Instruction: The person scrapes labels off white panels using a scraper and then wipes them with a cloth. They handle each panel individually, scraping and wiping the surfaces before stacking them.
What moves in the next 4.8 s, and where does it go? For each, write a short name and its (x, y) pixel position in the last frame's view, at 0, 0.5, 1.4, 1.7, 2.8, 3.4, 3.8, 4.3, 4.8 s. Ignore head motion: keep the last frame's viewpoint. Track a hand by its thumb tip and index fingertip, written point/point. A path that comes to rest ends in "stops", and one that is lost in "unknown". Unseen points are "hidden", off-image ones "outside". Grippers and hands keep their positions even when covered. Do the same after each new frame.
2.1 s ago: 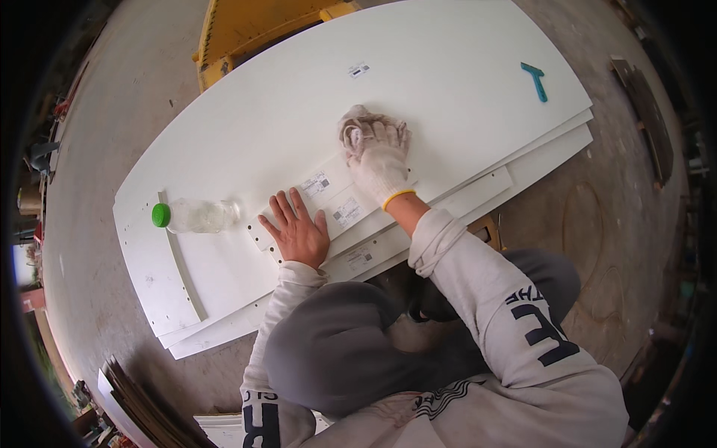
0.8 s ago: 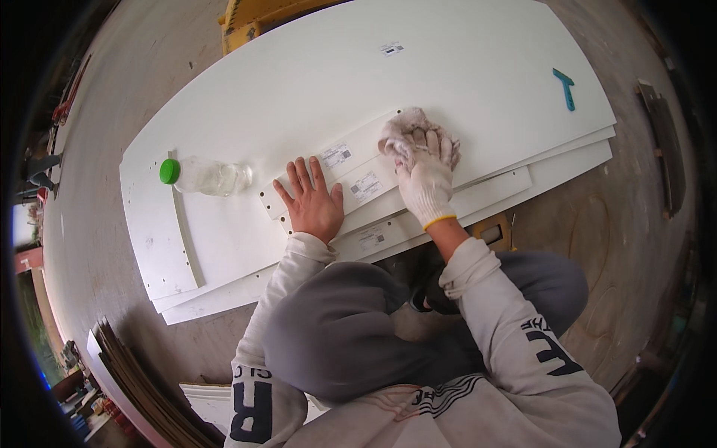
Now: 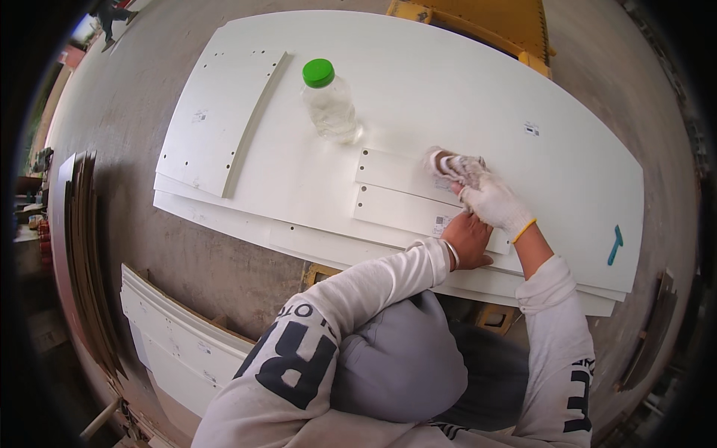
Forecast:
pinkish-white wiping cloth: (454, 168) (382, 186) (358, 192) (361, 193) (531, 170) (389, 201) (375, 194) (388, 196) (546, 239)
left hand: (496, 252)/(496, 210) (500, 235)/(502, 207) (502, 243)/(508, 205) (503, 241)/(509, 211) (433, 223)/(444, 199) (371, 215)/(380, 163) (371, 212)/(378, 163) (368, 210)/(373, 162) (372, 212)/(379, 163)
right hand: (458, 188)/(454, 162) (394, 212)/(375, 191) (380, 212)/(358, 196) (371, 221)/(351, 208) (533, 182)/(535, 167) (389, 230)/(395, 197) (383, 226)/(376, 193) (389, 226)/(390, 195) (530, 251)/(537, 243)

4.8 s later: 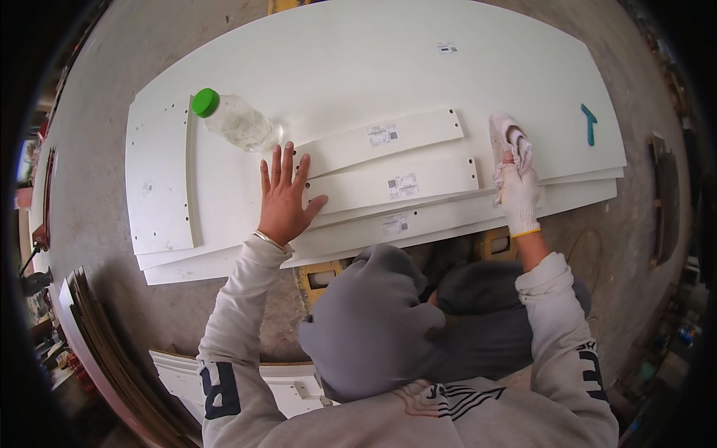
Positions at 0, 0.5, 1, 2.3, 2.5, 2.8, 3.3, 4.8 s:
pinkish-white wiping cloth: (510, 146) (449, 142) (333, 215) (398, 144) (433, 129) (405, 142) (388, 131) (569, 169)
left hand: (326, 198)/(309, 151) (353, 195)/(344, 152) (334, 173)/(329, 125) (332, 182)/(328, 131) (335, 180)/(329, 132) (332, 180)/(329, 130) (332, 181)/(340, 140) (404, 158)/(400, 154)
right hand: (497, 164)/(503, 153) (443, 166)/(445, 151) (344, 243)/(325, 221) (406, 169)/(403, 138) (410, 160)/(412, 132) (404, 163)/(401, 133) (392, 148)/(395, 120) (592, 165)/(590, 149)

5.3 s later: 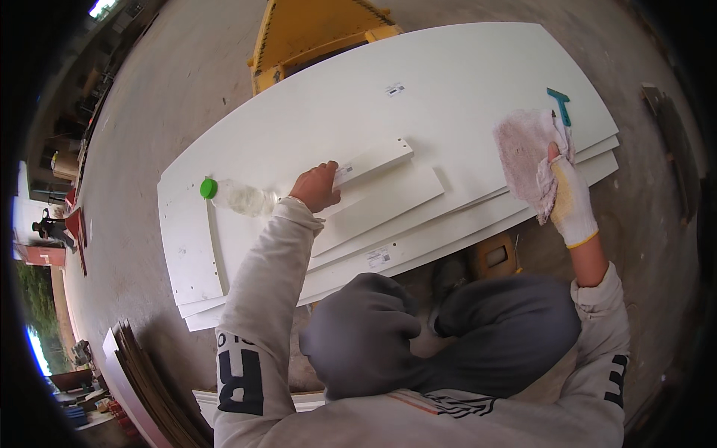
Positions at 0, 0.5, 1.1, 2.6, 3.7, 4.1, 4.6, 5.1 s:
pinkish-white wiping cloth: (529, 157) (529, 160) (367, 182) (470, 194) (382, 191) (371, 191) (406, 181) (404, 166)
clear bottle with green cap: (241, 197) (241, 197) (241, 197) (241, 197) (289, 181) (267, 199) (244, 207) (247, 205)
narrow white panel: (350, 174) (365, 176) (322, 207) stops
left hand: (334, 191)/(335, 170) (369, 210)/(358, 176) (389, 229)/(363, 188) (411, 134)/(407, 135) (290, 185)/(291, 167) (273, 197)/(282, 190) (264, 210)/(243, 206) (354, 256)/(318, 215)
right hand: (553, 151)/(552, 134) (543, 151)/(541, 138) (373, 199)/(370, 178) (479, 197)/(476, 191) (407, 174)/(385, 168) (398, 177)/(372, 174) (433, 167)/(412, 162) (385, 198)/(386, 183)

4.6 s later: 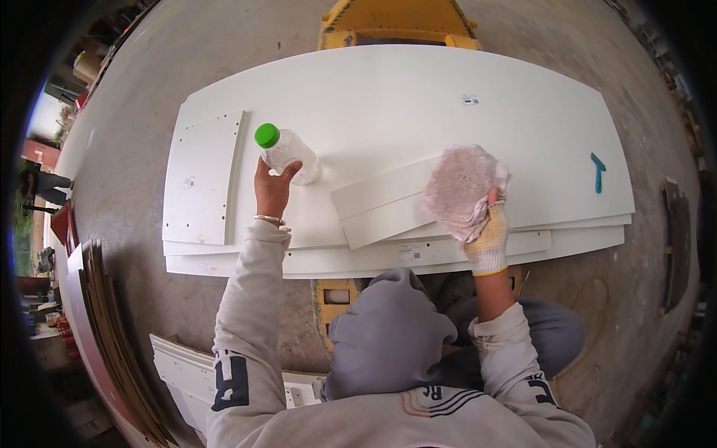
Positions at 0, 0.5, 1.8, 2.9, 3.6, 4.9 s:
pinkish-white wiping cloth: (463, 189) (460, 175) (471, 181) (479, 172) (441, 161) (340, 217)
left hand: (304, 166)/(280, 154) (380, 243)/(358, 191) (367, 244)/(366, 194) (369, 244)/(367, 195) (388, 243)/(385, 192) (446, 199)/(450, 175)
right hand: (494, 187)/(473, 174) (432, 198)/(436, 183) (443, 189)/(451, 179) (449, 183)/(460, 172) (436, 179)/(433, 166) (353, 218)/(335, 213)

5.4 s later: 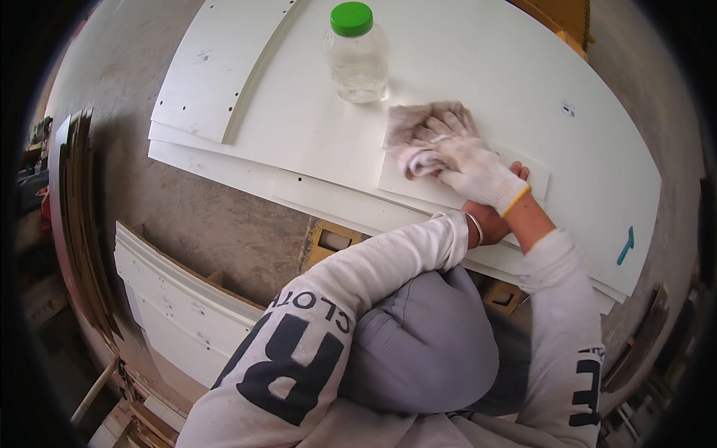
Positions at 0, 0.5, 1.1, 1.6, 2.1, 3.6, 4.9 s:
pinkish-white wiping cloth: (423, 137) (401, 161) (402, 180) (406, 182) (369, 172) (462, 172) (426, 186)
left hand: (517, 226)/(529, 187) (514, 213)/(527, 182) (492, 194)/(515, 173) (490, 180)/(508, 165) (513, 214)/(525, 182) (398, 177)/(406, 121) (388, 167)/(397, 116)
right hand: (438, 170)/(422, 145) (415, 205)/(396, 184) (421, 216)/(400, 204) (419, 217)/(393, 205) (386, 206)/(369, 189) (437, 191)/(449, 156) (407, 213)/(413, 184)

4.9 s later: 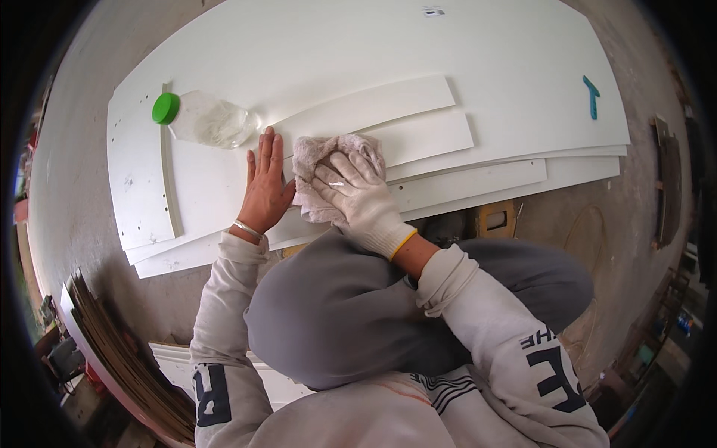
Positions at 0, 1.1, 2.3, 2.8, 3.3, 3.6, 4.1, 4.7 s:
pinkish-white wiping cloth: (333, 174) (345, 132) (587, 116) (509, 55) (478, 15) (461, 12) (466, 15) (497, 36)
narrow white panel: (364, 109) (364, 109) (376, 98) (216, 206) (230, 404) (271, 385) (264, 381) (223, 383)
narrow white panel: (392, 144) (392, 144) (384, 105) (226, 201) (222, 396) (251, 381) stops
left hand: (301, 179)/(276, 135) (295, 180)/(278, 138) (352, 128)/(352, 84) (256, 296)/(210, 271) (237, 410)/(231, 395) (273, 396)/(273, 390) (270, 383)/(258, 399) (235, 379)/(224, 391)
right hand: (332, 207)/(321, 180) (332, 165)/(331, 129) (621, 118)/(597, 97) (545, 40)/(512, 29) outside outside outside (524, 9)/(508, 6)

